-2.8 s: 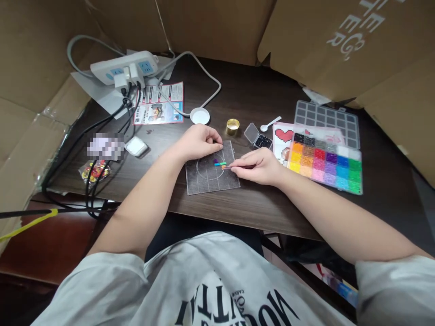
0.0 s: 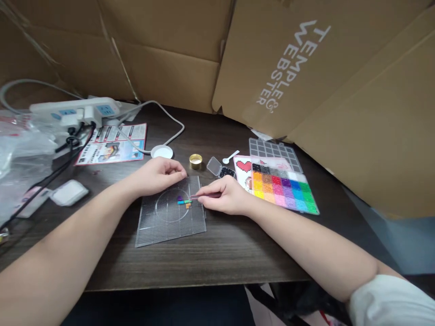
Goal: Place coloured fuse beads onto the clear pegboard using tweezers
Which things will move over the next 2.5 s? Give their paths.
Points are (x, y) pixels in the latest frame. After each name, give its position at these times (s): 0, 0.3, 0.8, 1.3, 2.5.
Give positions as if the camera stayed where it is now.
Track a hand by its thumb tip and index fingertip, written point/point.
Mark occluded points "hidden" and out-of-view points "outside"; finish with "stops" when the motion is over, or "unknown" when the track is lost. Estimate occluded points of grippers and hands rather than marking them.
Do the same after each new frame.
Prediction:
right hand: (200, 202)/(191, 201) (202, 203)/(193, 205) stops

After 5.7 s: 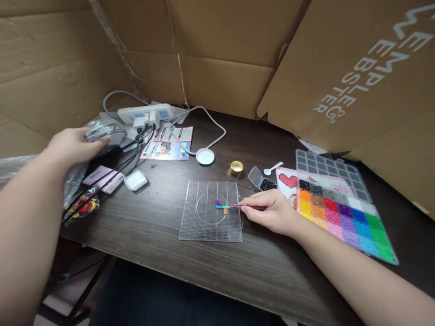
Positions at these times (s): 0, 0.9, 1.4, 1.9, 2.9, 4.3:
crumpled clear plastic bag: (73, 161) (110, 162) (134, 162) stops

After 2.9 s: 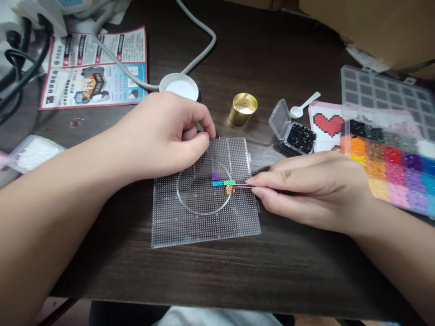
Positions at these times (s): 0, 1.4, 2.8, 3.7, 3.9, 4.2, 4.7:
right hand: (251, 191)/(238, 197) (251, 189)/(235, 196) (251, 187)/(237, 190) (257, 190)/(243, 196) (258, 194)/(244, 199) (259, 195)/(249, 204) (258, 195)/(265, 214)

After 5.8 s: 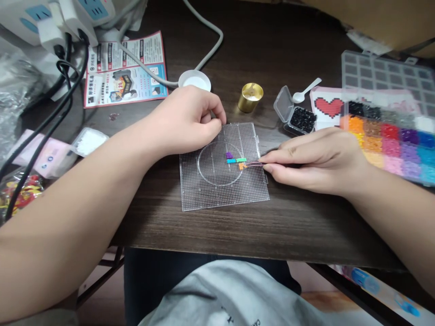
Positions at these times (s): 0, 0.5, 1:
right hand: (265, 165)/(262, 177) (263, 167)/(268, 185) (265, 165)/(256, 168)

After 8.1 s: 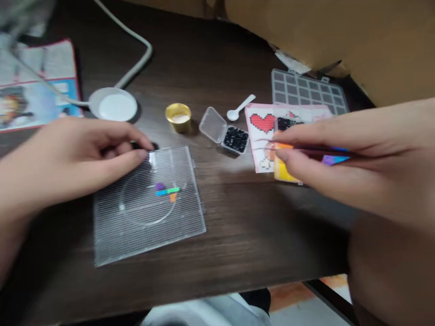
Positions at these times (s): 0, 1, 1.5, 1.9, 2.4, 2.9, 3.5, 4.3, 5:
pink metal tweezers: (289, 147) (197, 192) (198, 191) (198, 192) (197, 190) (197, 191) (196, 191) (289, 153) (325, 147)
left hand: (142, 159)/(142, 155) (151, 157)/(158, 150) (151, 158)/(159, 150) (152, 159)/(159, 150) (152, 159)/(160, 152) (152, 159)/(159, 152) (152, 158)/(158, 153) (149, 154)/(156, 150) (148, 154)/(152, 150)
right hand: (289, 148)/(274, 153) (195, 199)/(184, 199) (195, 196)/(184, 199) (194, 196)/(185, 199) (193, 196)/(185, 194) (194, 195)/(186, 195) (196, 195)/(184, 198) (279, 157)/(276, 146) (318, 158)/(319, 151)

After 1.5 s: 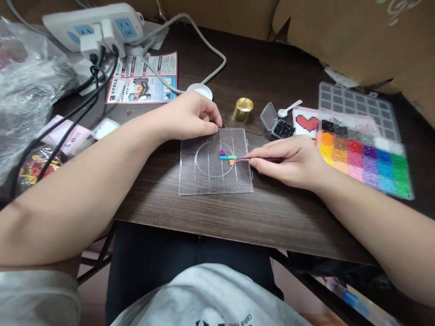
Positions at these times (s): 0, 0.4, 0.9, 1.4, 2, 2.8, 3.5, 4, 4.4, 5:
pink metal tweezers: (251, 158) (252, 159) (251, 158) (251, 159) (250, 158) (343, 125) (368, 150) (371, 143) (292, 151) (251, 162)
right hand: (249, 162)/(238, 164) (248, 161)/(239, 164) (247, 161)/(239, 161) (247, 162)/(240, 161) (248, 162)/(239, 163) (334, 128)/(332, 122) (360, 158)/(361, 154) (364, 147)/(370, 144) (286, 153)/(279, 147) (249, 166)/(239, 166)

